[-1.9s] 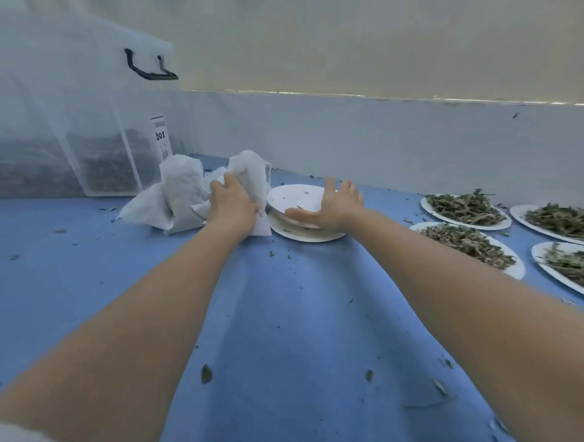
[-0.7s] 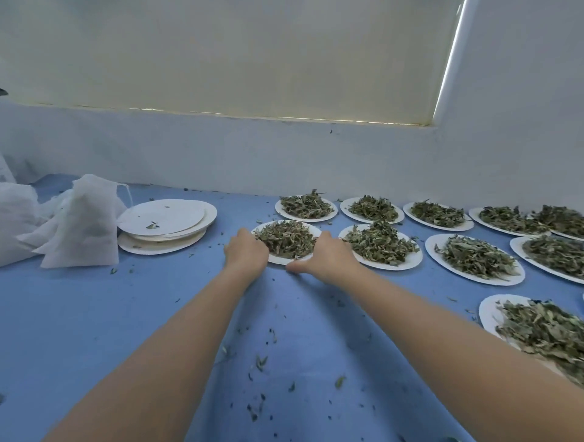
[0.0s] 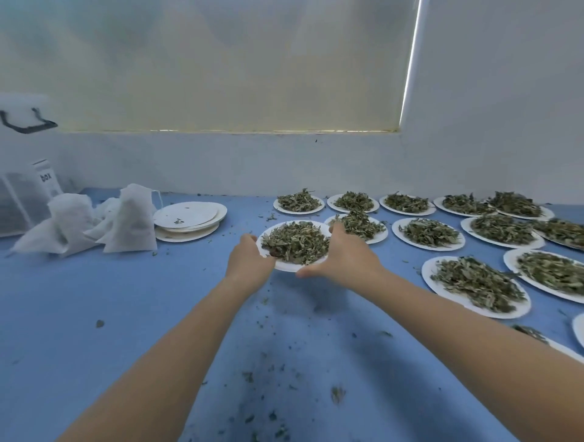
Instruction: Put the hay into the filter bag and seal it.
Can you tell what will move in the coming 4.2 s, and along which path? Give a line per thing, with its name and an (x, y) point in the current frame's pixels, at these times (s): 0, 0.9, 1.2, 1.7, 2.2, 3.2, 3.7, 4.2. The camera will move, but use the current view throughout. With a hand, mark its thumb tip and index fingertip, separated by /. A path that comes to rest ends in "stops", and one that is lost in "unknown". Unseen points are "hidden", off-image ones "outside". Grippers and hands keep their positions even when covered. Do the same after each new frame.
white paper plate: (296, 246) (349, 312) stops
white drawstring filter bag: hidden outside outside outside (433, 401) (295, 252) (255, 267) (278, 281)
bunch of dried green hay: (296, 242) (358, 315) stops
left hand: (268, 254)/(256, 236) (368, 306)/(351, 272) (493, 406)/(497, 406) outside (465, 379)/(479, 393) (331, 229)/(341, 228) (321, 232)/(322, 233) (343, 315)/(331, 251)
right hand: (292, 271)/(330, 227) (396, 348)/(411, 307) outside/(513, 434) outside (489, 421)/(502, 378) (309, 282)/(289, 260) (295, 262)/(299, 274) (321, 265)/(314, 275)

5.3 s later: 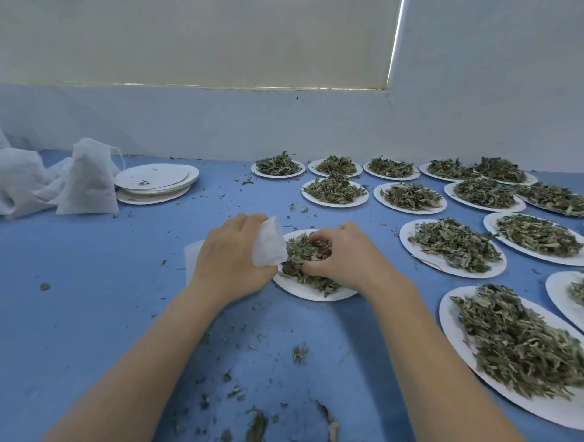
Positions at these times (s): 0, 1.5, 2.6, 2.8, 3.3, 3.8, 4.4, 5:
white drawstring filter bag: (237, 253) (245, 255) (231, 252) (231, 254) (239, 256) (247, 254) stops
bunch of dried green hay: (308, 260) (315, 270) (298, 261) (298, 260) (305, 260) (316, 273) (322, 273) (322, 273)
left hand: (271, 264)/(261, 222) (285, 256)/(273, 220) (270, 254)/(259, 220) (270, 256)/(259, 221) (278, 262)/(270, 226) (288, 260)/(278, 217) (290, 257)/(282, 217) (288, 256)/(281, 223)
right hand: (299, 262)/(307, 236) (286, 232)/(293, 227) (299, 275)/(279, 263) (294, 269)/(291, 262) (289, 249)/(287, 248) (290, 251)/(272, 235) (290, 248)/(275, 232) (311, 271)/(314, 257)

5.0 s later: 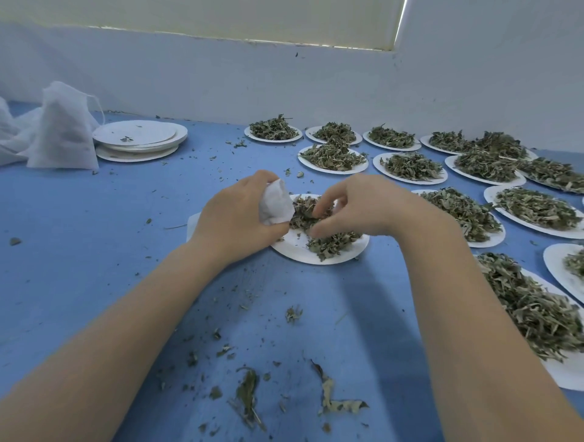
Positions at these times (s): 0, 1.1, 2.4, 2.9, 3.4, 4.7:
bunch of dried green hay: (319, 228) (315, 210) (310, 216) (320, 225) (304, 215) (295, 209)
left hand: (283, 217)/(277, 182) (281, 225)/(278, 188) (304, 216)/(288, 179) (275, 220)/(274, 171) (267, 221)/(266, 172) (277, 222)/(276, 179)
right hand: (308, 233)/(311, 218) (322, 192)/(314, 177) (286, 200)/(274, 195) (294, 197)/(286, 182) (295, 237)/(305, 218) (291, 207)/(280, 202)

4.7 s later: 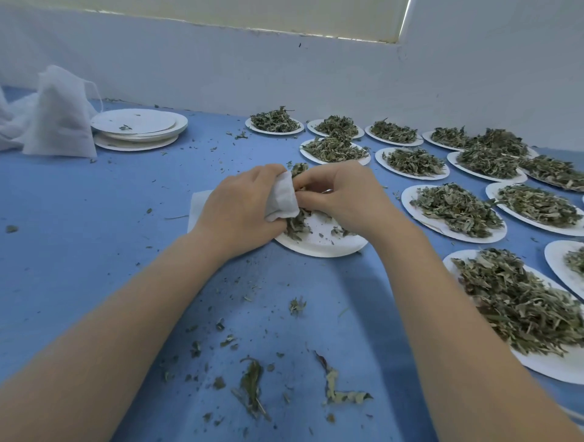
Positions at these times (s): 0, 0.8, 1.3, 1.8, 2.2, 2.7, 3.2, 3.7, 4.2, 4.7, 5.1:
white drawstring filter bag: (245, 203) (246, 199) (248, 198) (253, 201) (251, 199) (233, 198) (230, 198) (230, 205) (235, 204) (249, 201) (246, 206)
bunch of dried green hay: (299, 200) (298, 210) (300, 223) (300, 223) (300, 223) (294, 213) (295, 213) (299, 207) (294, 204) (296, 205) (311, 209)
left hand: (280, 214)/(280, 171) (288, 202)/(276, 164) (288, 202)/(277, 165) (289, 210)/(287, 170) (288, 210)/(286, 170) (274, 202)/(265, 164) (272, 203)/(262, 163) (270, 211)/(264, 173) (272, 211)/(268, 174) (290, 208)/(283, 172) (292, 215)/(291, 180)
right hand: (294, 199)/(284, 194) (285, 187)/(280, 178) (300, 196)/(283, 173) (292, 197)/(278, 208) (284, 200)/(267, 196) (281, 226)/(274, 212) (298, 231)/(282, 221) (315, 200)/(305, 198) (285, 193)/(280, 198) (280, 195)/(271, 199) (285, 208)/(282, 216)

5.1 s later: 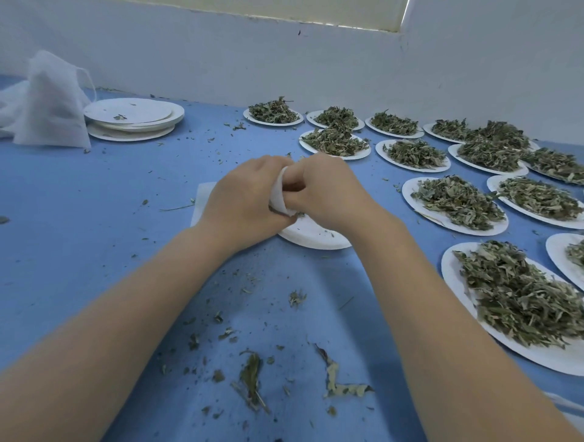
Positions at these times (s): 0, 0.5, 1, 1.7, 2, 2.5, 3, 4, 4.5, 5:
white drawstring filter bag: (245, 197) (259, 193) (252, 192) (250, 194) (249, 194) (239, 193) (251, 193) (247, 189) (252, 192) (238, 189)
bunch of dried green hay: (312, 200) (331, 205) (317, 204) (313, 205) (314, 200) (313, 186) (306, 194) (307, 199) stops
left hand: (292, 207)/(291, 170) (284, 209)/(287, 161) (276, 206)/(274, 160) (274, 206)/(273, 162) (274, 206)/(273, 163) (269, 202)/(267, 160) (285, 204)/(282, 163) (291, 194)/(278, 157) (293, 206)/(285, 164) (280, 195)/(268, 151)
right hand: (284, 199)/(281, 207) (312, 182)/(305, 168) (344, 195)/(324, 195) (322, 215)/(308, 208) (309, 225)/(315, 182) (326, 177)/(316, 176) (293, 190)/(273, 183) (309, 177)/(301, 158) (298, 188)/(283, 187) (345, 185)/(307, 168)

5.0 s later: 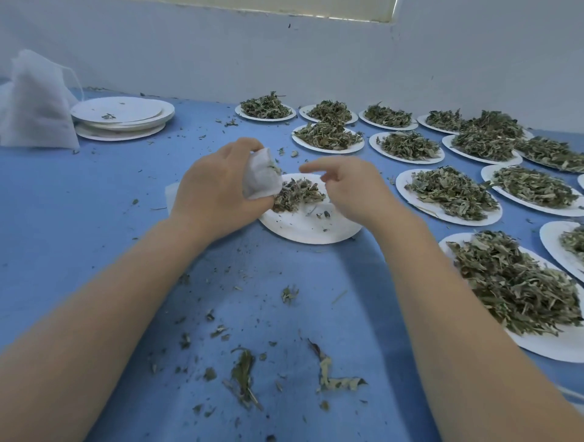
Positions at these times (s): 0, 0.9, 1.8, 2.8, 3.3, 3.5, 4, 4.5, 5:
white drawstring filter bag: (228, 186) (222, 192) (241, 186) (253, 185) (237, 178) (230, 179) (226, 180) (228, 184) (239, 181)
bunch of dried green hay: (297, 194) (302, 180) (291, 204) (291, 204) (291, 204) (284, 197) (293, 203) (290, 175) (289, 149)
left hand: (272, 190)/(258, 146) (268, 198)/(252, 160) (287, 190)/(277, 155) (311, 201)/(285, 157) (258, 192)/(255, 140) (250, 189)/(244, 145) (246, 191)/(240, 149) (255, 198)/(249, 158) (268, 193)/(261, 149)
right hand: (337, 178)/(298, 162) (309, 176)/(307, 181) (278, 185)/(263, 173) (287, 176)/(275, 183) (309, 155)/(289, 148) (279, 200)/(269, 193) (291, 208)/(285, 196) (292, 172)/(285, 178) (289, 165)/(276, 142)

